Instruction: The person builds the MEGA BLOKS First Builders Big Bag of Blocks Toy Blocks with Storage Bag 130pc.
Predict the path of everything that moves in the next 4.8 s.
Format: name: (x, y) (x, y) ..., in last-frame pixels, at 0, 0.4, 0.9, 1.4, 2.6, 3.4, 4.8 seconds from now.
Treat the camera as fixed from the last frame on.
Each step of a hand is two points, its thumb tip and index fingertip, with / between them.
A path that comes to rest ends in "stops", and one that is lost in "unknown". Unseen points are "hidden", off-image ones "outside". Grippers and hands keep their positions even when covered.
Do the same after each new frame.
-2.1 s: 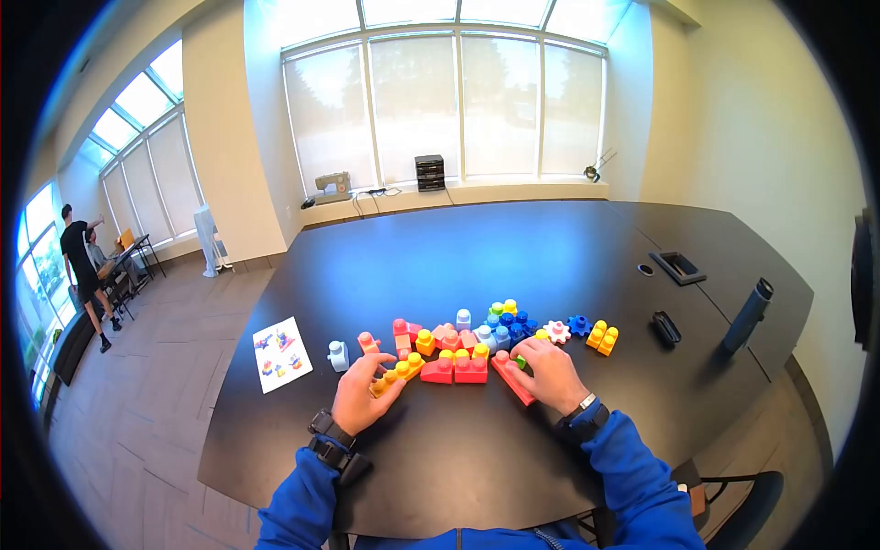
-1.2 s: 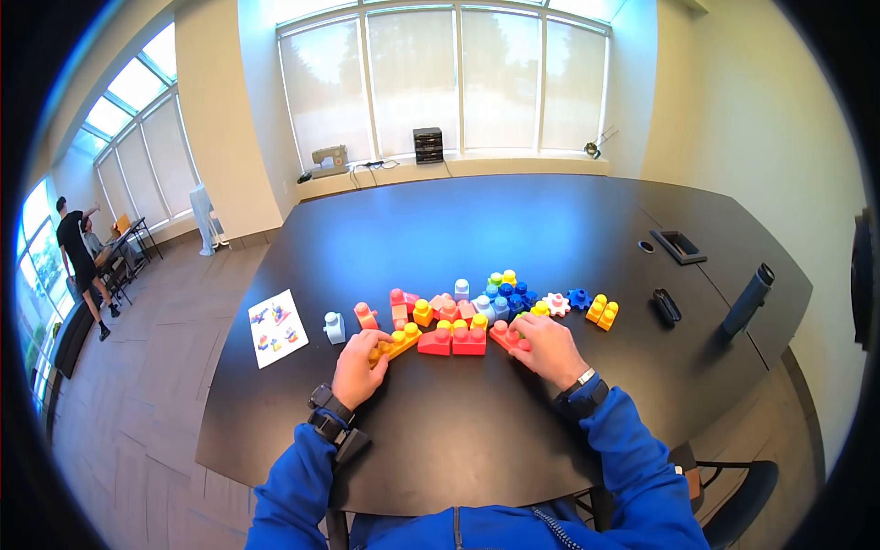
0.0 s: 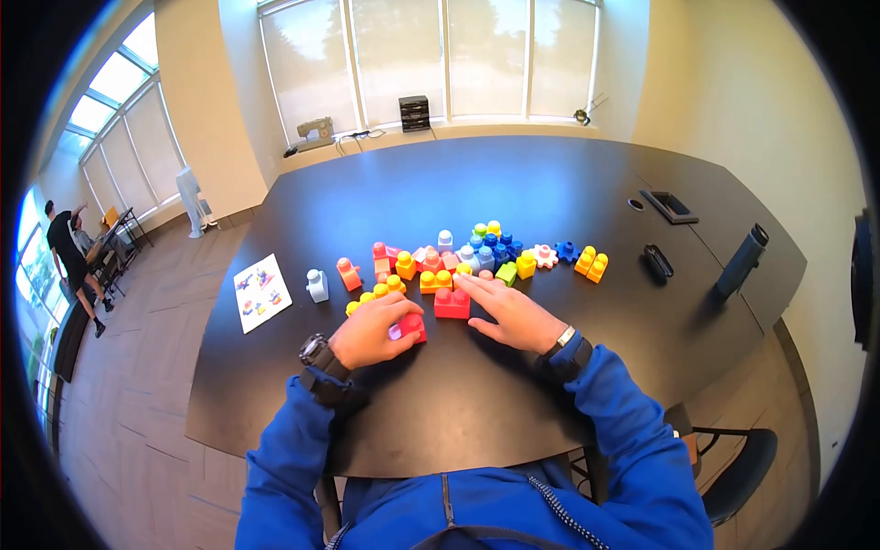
long pink four-stud block: (488, 278) (488, 278) (488, 278) (488, 278) (501, 291) stops
red sloped block: (410, 329) (401, 340) stops
red two-stud block: (451, 304) (457, 315) (437, 342) stops
red sloped block: (386, 253) (386, 253) (386, 253) (386, 253) (386, 253) (386, 253) (477, 331)
left hand: (415, 333)/(417, 311) (403, 351)/(403, 326) (409, 358)/(407, 333) (411, 359)/(408, 333) (422, 351)/(414, 332) stops
right hand: (471, 318)/(459, 281) (468, 323)/(466, 300) (451, 347)/(442, 326) (451, 349)/(441, 327) (515, 295)/(524, 285) (450, 256)/(453, 255) (479, 325)/(475, 313)

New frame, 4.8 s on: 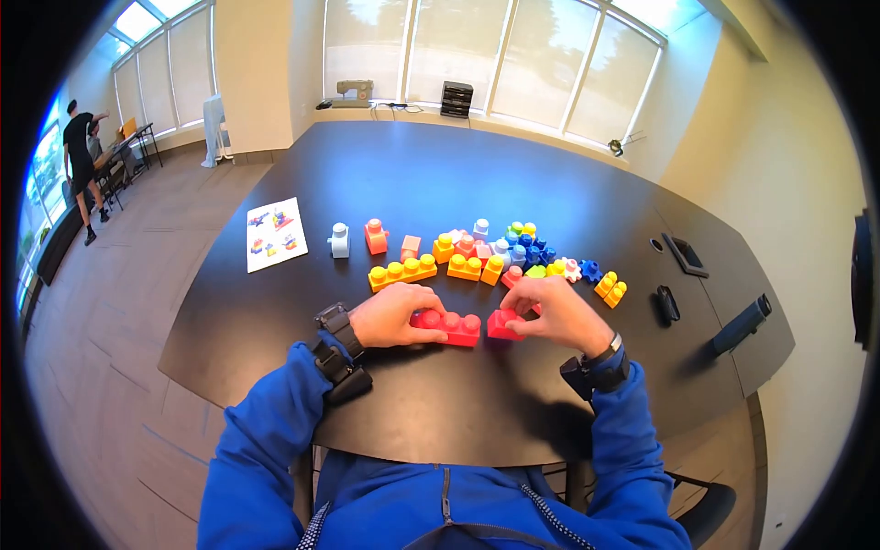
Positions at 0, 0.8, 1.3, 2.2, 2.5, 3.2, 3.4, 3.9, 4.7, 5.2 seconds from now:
long pink four-stud block: (516, 280) (516, 280) (516, 280) (516, 280) (516, 280) (516, 280) (516, 280) (516, 280) (536, 277) (462, 331)
red sloped block: (428, 322) (426, 324) (428, 333) (430, 334) (430, 334) (429, 335) (429, 335) (432, 334) (426, 343) (426, 343)
red two-stud block: (461, 330) (459, 331) (462, 337) (464, 341) (464, 341) (463, 342) (464, 343) (464, 342) (469, 350) (469, 350)
red sloped block: (505, 326) (497, 334) (498, 337) (498, 342) (498, 342) (497, 343) (497, 344) (497, 343) (506, 352) (506, 352)
left hand: (444, 336)/(439, 314) (427, 340)/(426, 314) (430, 350)/(429, 324) (436, 351)/(434, 325) (436, 349)/(436, 323) (436, 352)/(439, 325) (435, 355)/(436, 328) (437, 354)/(435, 329) (432, 283)/(433, 269) (436, 326)/(436, 308)
right hand: (510, 320)/(509, 307) (491, 348)/(493, 320) (488, 353)/(488, 328) (479, 355)/(481, 329) (478, 355)/(481, 330) (478, 358)/(480, 331) (479, 358)/(481, 331) (477, 359)/(479, 331) (552, 291)/(561, 280) (493, 341)/(490, 321)

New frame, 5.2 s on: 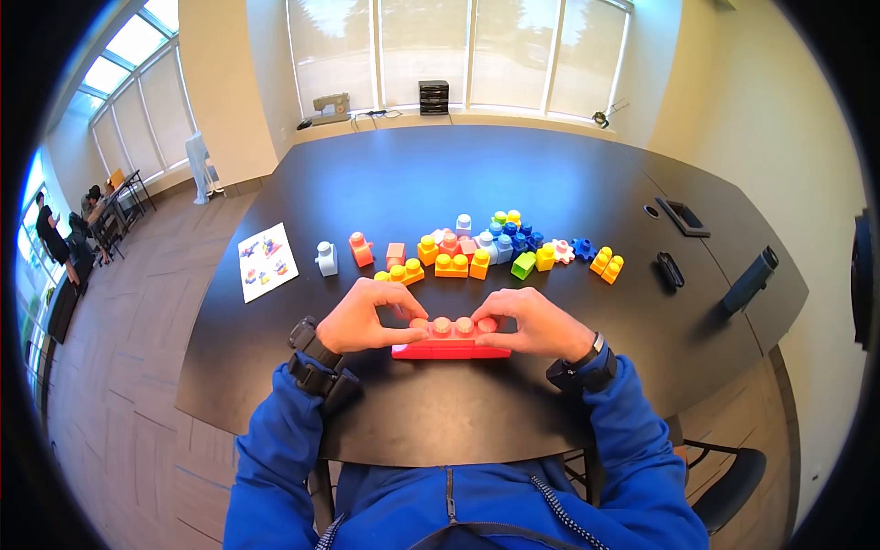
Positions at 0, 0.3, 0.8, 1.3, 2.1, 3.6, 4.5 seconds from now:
long yellow four-stud block: (396, 275) (396, 275) (396, 275) (420, 304) (447, 300) (442, 305) (445, 307)
long pink four-stud block: (452, 331) (452, 332) (450, 344) (445, 358) stops
red sloped block: (411, 351) (411, 351) (409, 359) (404, 369) stops
red two-stud block: (452, 353) (452, 353) (450, 361) (447, 373) stops
pink single-stud block: (396, 254) (396, 254) (396, 254) (396, 254) (387, 264) (413, 294) (413, 294)
pink single-stud block: (450, 245) (450, 245) (450, 245) (450, 245) (450, 245) (444, 252) (433, 293)
left hand: (423, 331)/(420, 313) (421, 335)/(417, 320) (414, 340)/(412, 321) (397, 315)/(397, 294) (371, 264)/(392, 252) (411, 310)/(413, 284) (415, 310)/(413, 284)
right hand: (483, 338)/(477, 317) (480, 341)/(476, 320) (478, 353)/(478, 331) (472, 364)/(473, 338) (479, 312)/(485, 312) (446, 236)/(448, 230) (459, 306)/(459, 287)

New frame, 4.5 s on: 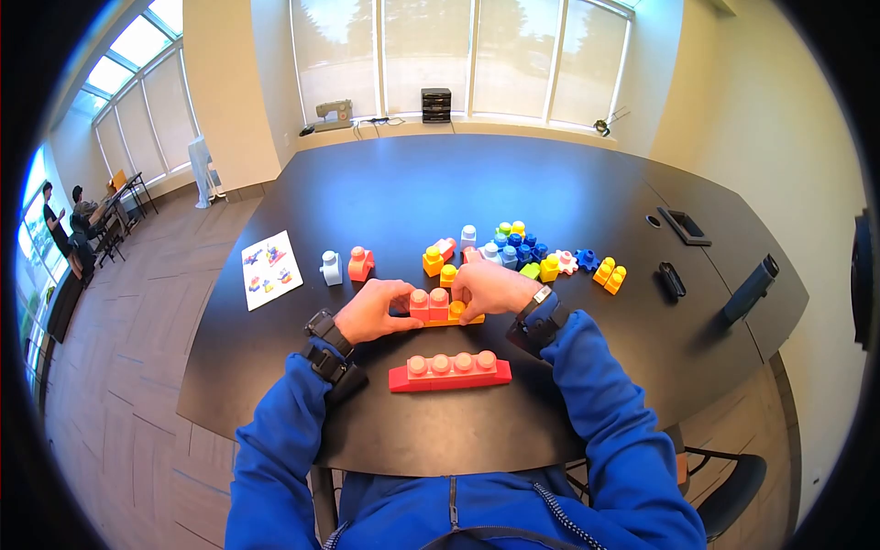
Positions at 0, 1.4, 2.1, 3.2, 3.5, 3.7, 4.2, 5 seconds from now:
pink single-stud block: (472, 256) (469, 255) (459, 264) (454, 306) stops
pink single-stud block: (444, 249) (444, 249) (444, 249) (444, 249) (444, 249) (444, 249) (443, 249) (471, 305)
right hand: (464, 317)/(464, 298) (472, 253)/(477, 259) (469, 262)/(458, 245) (457, 312)/(460, 287) (459, 312)/(456, 293) (476, 239)/(474, 232) (450, 243)/(436, 236) (475, 315)/(464, 291)

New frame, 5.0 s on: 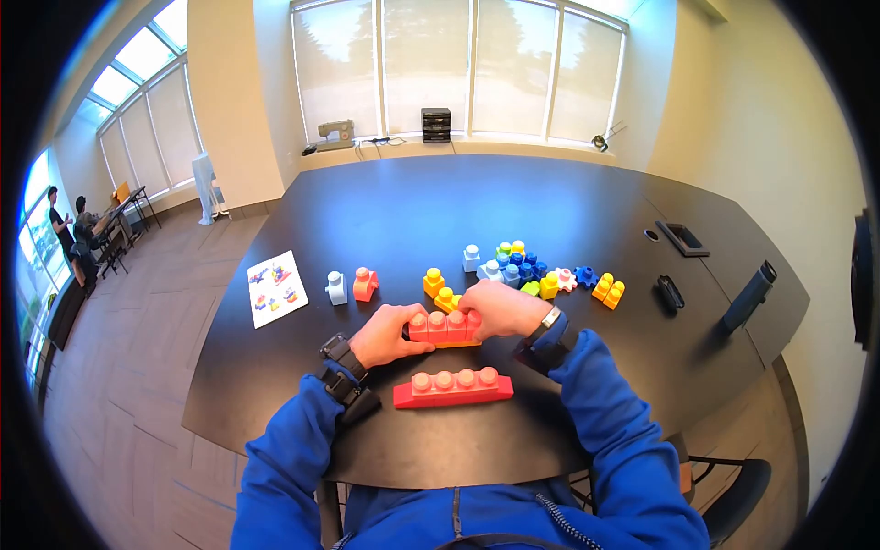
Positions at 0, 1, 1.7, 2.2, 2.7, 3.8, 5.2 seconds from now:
long pink four-stud block: (455, 384) (455, 384) (452, 364) (450, 355) (451, 348) (452, 349) (459, 348)
red sloped block: (411, 399) (411, 399) (412, 372) (412, 366) (412, 360) (415, 362) (422, 367)
red two-stud block: (455, 400) (455, 400) (452, 381) (452, 373) (453, 366) stops
red sloped block: (496, 390) (496, 390) (500, 379) (498, 368) (498, 362) stops
pink single-stud block: (473, 323) (476, 326) (480, 344) (478, 334) (479, 327) stops
yellow two-stud block: (448, 300) (448, 300) (448, 300) (448, 300) (448, 300) (466, 301) (443, 331)
left hand: (430, 345)/(424, 321) (425, 346)/(433, 317) (425, 388)/(435, 338) (426, 376)/(433, 335) (425, 368)/(428, 327) (430, 370)/(434, 320) (445, 351)/(437, 313)
right hand: (477, 333)/(466, 310) (470, 338)/(467, 315) (481, 377)/(465, 338) (481, 369)/(465, 332) (478, 360)/(459, 317) (477, 304)/(471, 294) (554, 233)/(551, 226)

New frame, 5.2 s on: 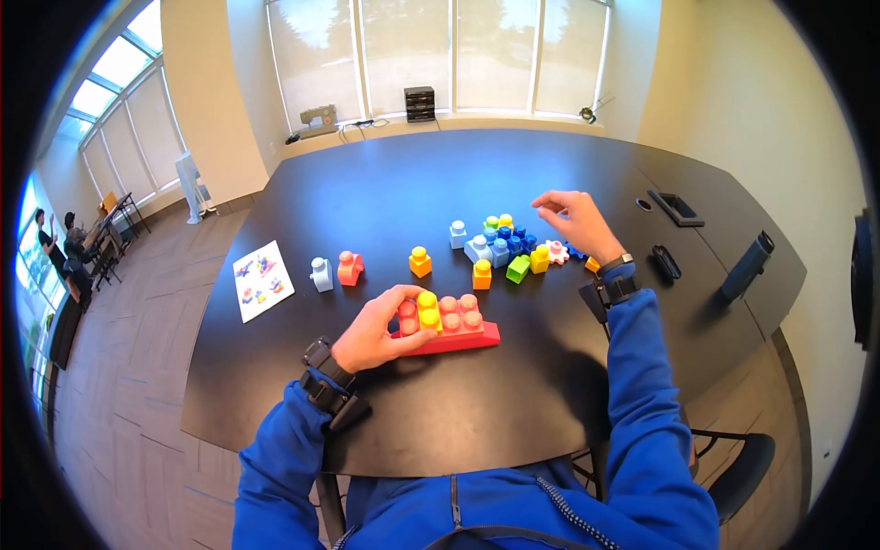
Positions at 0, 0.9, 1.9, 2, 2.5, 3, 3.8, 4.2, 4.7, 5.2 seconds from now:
yellow two-stud block: (593, 264) (589, 224) (449, 310) stops
yellow single-stud block: (419, 261) (419, 261) (419, 261) (419, 261) (419, 261) (423, 262) (384, 269) (408, 302) stops
left hand: (432, 332)/(423, 293) (432, 333)/(423, 291) (432, 337)/(424, 293) (431, 337)/(424, 291) (425, 323)/(420, 280) (405, 263)/(417, 243) (376, 257)/(378, 245) (403, 300)/(400, 289) (408, 309)/(405, 289) (414, 319)/(408, 286)
right hand: (542, 204)/(538, 197) (586, 233)/(592, 208) (452, 330)/(440, 290) (451, 331)/(439, 290) (509, 240)/(500, 212) (518, 247)/(511, 238) (482, 274)/(481, 263) stops

